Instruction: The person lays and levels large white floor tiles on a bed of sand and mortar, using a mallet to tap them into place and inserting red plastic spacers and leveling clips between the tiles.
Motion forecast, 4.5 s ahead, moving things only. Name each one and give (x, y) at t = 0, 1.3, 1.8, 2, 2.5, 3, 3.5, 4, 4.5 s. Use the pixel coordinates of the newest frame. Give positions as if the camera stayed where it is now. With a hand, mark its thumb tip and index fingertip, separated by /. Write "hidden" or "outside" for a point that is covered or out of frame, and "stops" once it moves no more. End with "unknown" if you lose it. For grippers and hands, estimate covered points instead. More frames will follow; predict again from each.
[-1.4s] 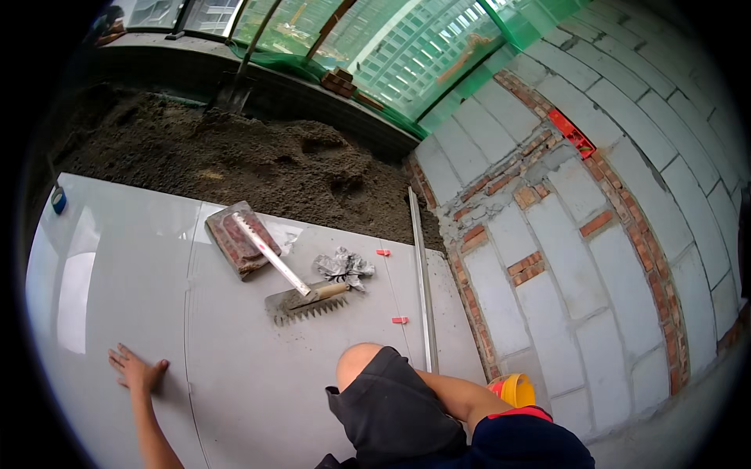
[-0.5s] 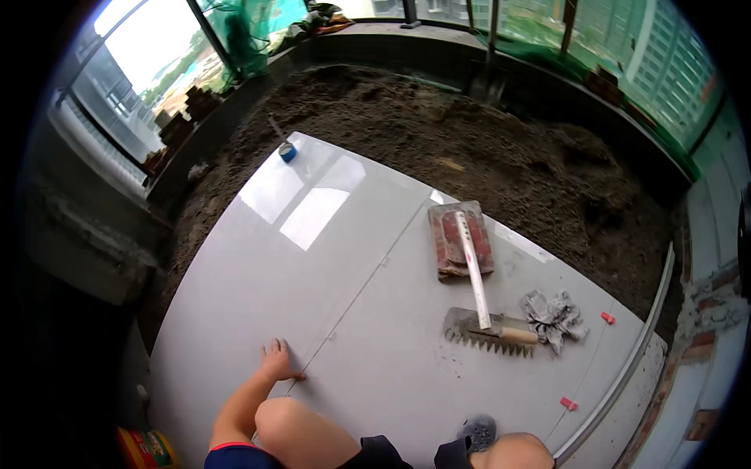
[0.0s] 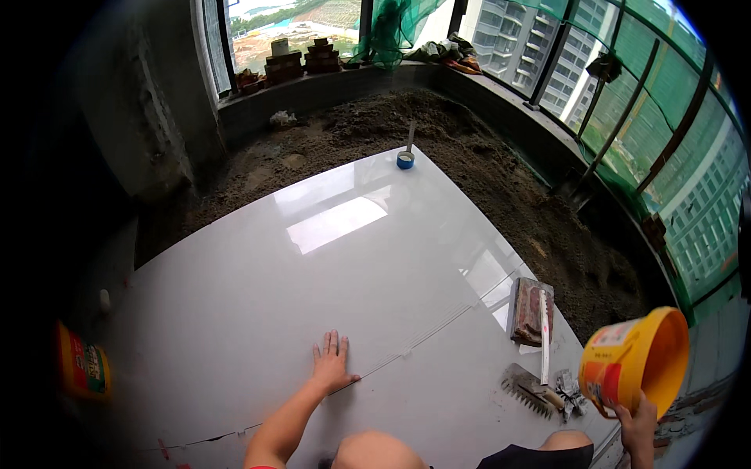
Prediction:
yellow bucket of red wedges: (634, 363) (335, 244) stops
red leveling wedge: hidden hidden hidden hidden (503, 259) (459, 296) (458, 304) (458, 307) (469, 319)
left hand: (359, 380)/(342, 337) (321, 378)/(294, 350) (307, 363)/(268, 330) (304, 364)/(265, 329) (277, 396)/(263, 364) (324, 390)/(283, 350) (361, 364)/(342, 356) (466, 318)/(444, 311) (464, 321)/(453, 327)
right hand: (619, 408)/(628, 392) (362, 243)/(357, 230) (346, 248)/(344, 239) (346, 249)/(346, 242) (498, 257)/(510, 250) (456, 298)/(463, 291) (465, 295)/(468, 288) (541, 348)/(548, 335) (551, 361)/(559, 349)

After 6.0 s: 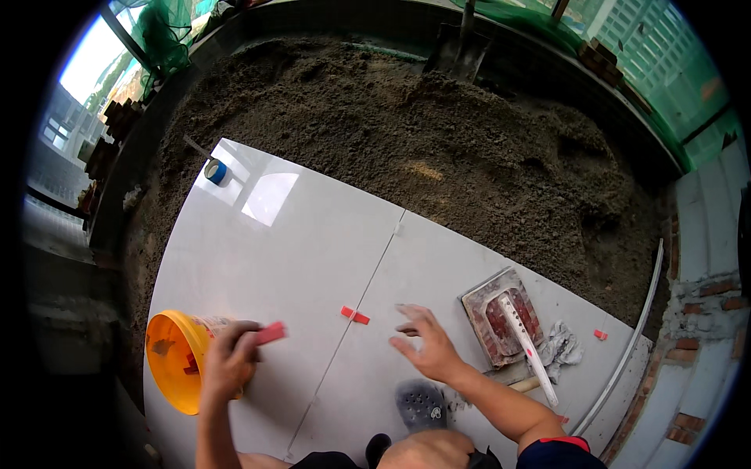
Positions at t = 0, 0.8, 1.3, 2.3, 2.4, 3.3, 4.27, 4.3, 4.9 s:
red leveling wedge: (269, 334) (364, 245) (388, 222) (401, 230) (404, 234) (404, 228) stops
left hand: (252, 335)/(259, 332) (350, 259)/(350, 250) (360, 231)/(373, 222) (396, 244)/(377, 244) (395, 244)/(378, 245) (395, 222)/(403, 217) (392, 216)/(373, 195) (389, 214)/(370, 194) (366, 262)/(349, 238)
right hand: (397, 337)/(400, 310) (396, 305)/(402, 295) (423, 241)/(426, 242) (415, 246)/(421, 249) (415, 247)/(421, 251) (423, 242)/(428, 245) (418, 240)/(424, 244) stops

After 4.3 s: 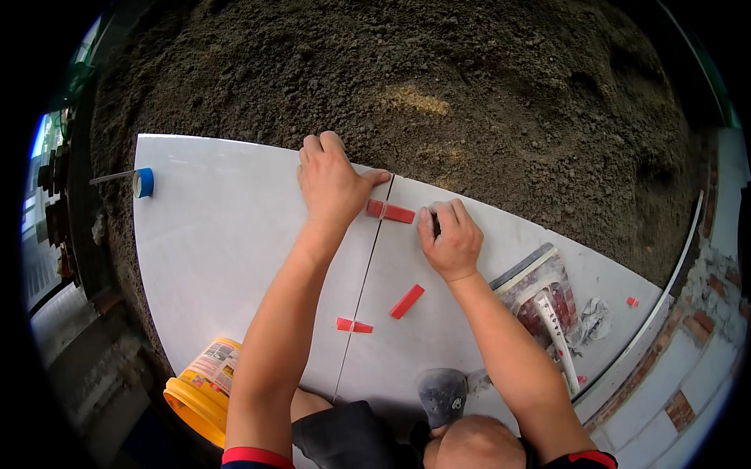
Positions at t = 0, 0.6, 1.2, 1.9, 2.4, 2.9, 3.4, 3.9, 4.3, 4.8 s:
white rubber mallet: hidden hidden hidden (221, 442) (221, 442) (221, 442) (221, 442) (221, 442) (222, 442) (143, 441)
left hand: (378, 172)/(341, 152) (359, 240)/(328, 214) (415, 300)/(403, 266) (290, 463)/(285, 458) (363, 465)/(366, 461) (280, 435)/(282, 443) (268, 441)/(274, 450) (272, 444)/(277, 451) (271, 444)/(276, 451) (273, 438)/(278, 446)
right hand: (426, 210)/(434, 215) (423, 212)/(433, 209) (472, 355)/(476, 345) (356, 352)/(360, 340) (281, 452)/(284, 440) (252, 393)/(234, 381) (253, 407)/(233, 395) (207, 405)/(201, 404) (224, 437)/(216, 422) (138, 441)/(134, 422)

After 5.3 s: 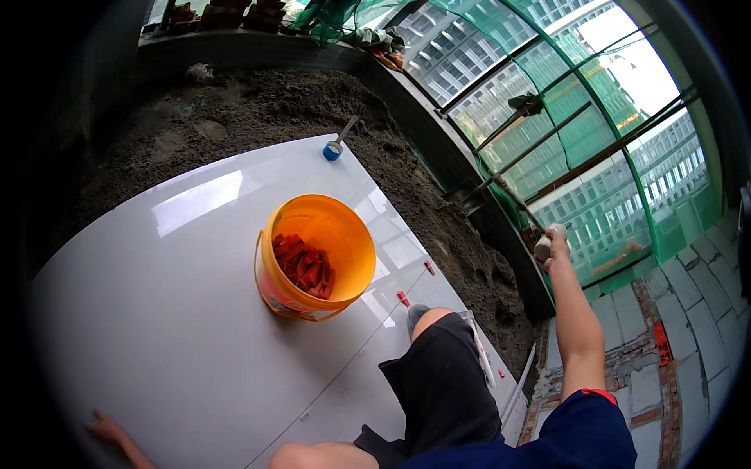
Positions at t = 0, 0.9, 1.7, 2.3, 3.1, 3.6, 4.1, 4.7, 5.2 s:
white rubber mallet: (542, 234) (451, 230) (446, 218) (442, 215) (438, 219) (468, 199) (470, 184) (445, 157) (436, 141)
right hand: (547, 226)/(549, 237) (447, 236)/(457, 225) (443, 226)/(450, 216) (438, 225)/(443, 213) (433, 226)/(438, 216) (465, 201)/(472, 197) (469, 185)/(477, 180) (440, 163)/(447, 157) (436, 143)/(442, 139)

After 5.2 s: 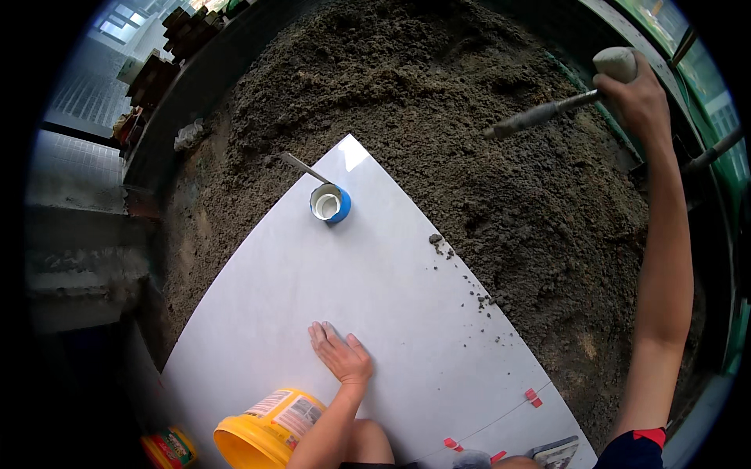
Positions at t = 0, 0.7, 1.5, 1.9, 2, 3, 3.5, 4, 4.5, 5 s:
white rubber mallet: (587, 94) (535, 88) (459, 125) (577, 132) (591, 177) (513, 359) (513, 359) (500, 355) (433, 391) (420, 396)
notched trowel with wooden handle: outside outside outside outside outside outside outside outside (562, 450) (563, 369)
right hand: (589, 90)/(604, 70) (533, 83)/(551, 70) (453, 128)/(481, 106) (584, 129)/(615, 116) (607, 169)/(625, 162) (552, 355)/(564, 343) outside outside outside/(572, 465) (569, 365)/(580, 359)

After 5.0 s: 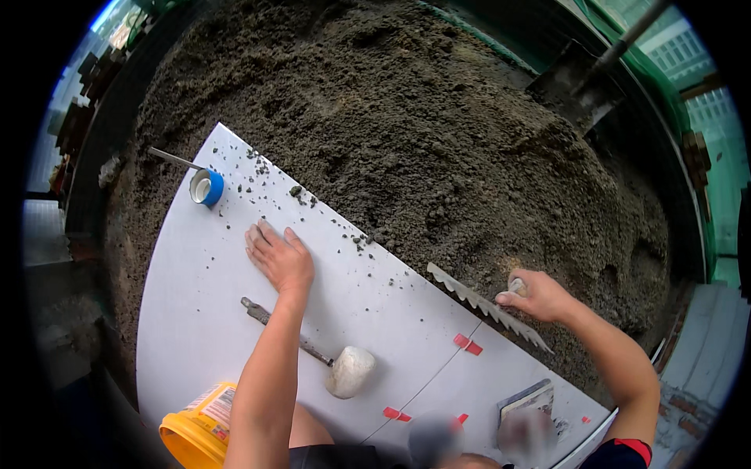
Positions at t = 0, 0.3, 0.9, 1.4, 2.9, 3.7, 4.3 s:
white rubber mallet: (329, 361) (329, 361) (329, 361) (329, 361) (329, 361) (329, 361) (349, 343)
notched trowel with wooden handle: (493, 305) (417, 248) (430, 232) (345, 185) (429, 230) (485, 161) (485, 161)
left hand: (288, 233)/(261, 223) (293, 237)/(264, 224) (295, 244)/(267, 227) (295, 245)/(268, 228) (294, 244)/(267, 224) (295, 242)/(267, 226) (231, 188)/(229, 195)
right hand: (496, 298)/(513, 290) (420, 236)/(448, 232) (421, 215)/(445, 213) (339, 169)/(373, 168) (426, 214)/(454, 203) (406, 313)/(407, 294) (338, 339)/(344, 336)

